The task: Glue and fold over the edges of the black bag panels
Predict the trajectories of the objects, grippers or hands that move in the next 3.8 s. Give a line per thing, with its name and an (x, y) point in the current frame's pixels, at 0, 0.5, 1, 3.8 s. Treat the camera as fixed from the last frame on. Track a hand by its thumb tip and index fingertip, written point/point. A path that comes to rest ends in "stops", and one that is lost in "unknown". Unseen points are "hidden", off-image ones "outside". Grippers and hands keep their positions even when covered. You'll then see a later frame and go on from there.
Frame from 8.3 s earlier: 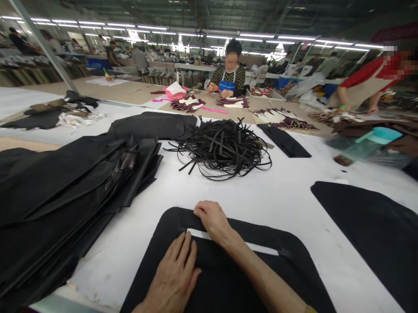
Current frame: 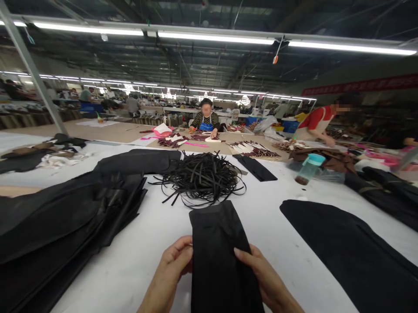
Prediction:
black bag panel with glue streak: (222, 261) (219, 240) (204, 253) (211, 301)
left hand: (198, 244)/(204, 240) (215, 260)/(211, 237) (185, 239)/(194, 231) (163, 231)/(157, 243)
right hand: (237, 249)/(230, 248) (231, 258)/(218, 242) (221, 257)/(223, 239) (273, 237)/(278, 250)

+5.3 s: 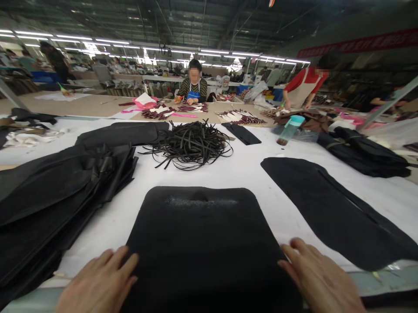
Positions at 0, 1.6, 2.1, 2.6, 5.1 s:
black bag panel with glue streak: (204, 252) hidden hidden (196, 231) (197, 221)

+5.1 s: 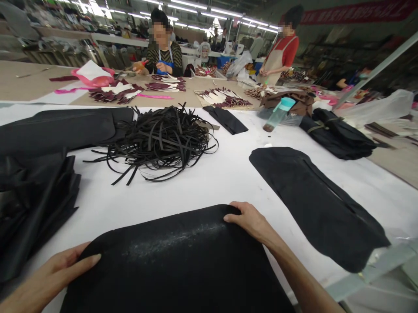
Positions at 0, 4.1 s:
black bag panel with glue streak: (176, 271) (164, 272)
left hand: (104, 248)/(113, 251) (113, 248)/(120, 238)

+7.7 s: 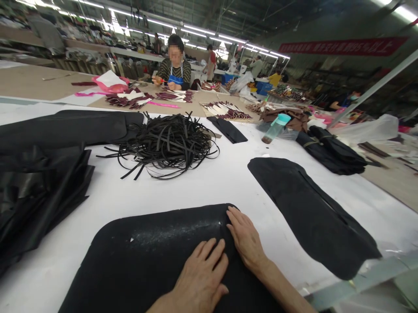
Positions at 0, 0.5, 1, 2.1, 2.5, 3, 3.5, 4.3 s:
black bag panel with glue streak: (170, 265) (176, 257) (157, 231) stops
thin black strip: hidden hidden hidden hidden (152, 181) (109, 195) (139, 251) (185, 242)
left hand: (227, 291)/(231, 256) (133, 272)/(122, 240) (128, 225)/(138, 222) (136, 193)/(145, 185) (145, 183)/(141, 188) (95, 197)/(89, 214) unknown
right hand: (233, 223)/(226, 212) (235, 227)/(233, 213) (181, 189)/(180, 194) (163, 184)/(164, 187) (166, 181)/(165, 183) (173, 176)/(177, 175) (197, 223)/(194, 234) (227, 229)/(232, 242)

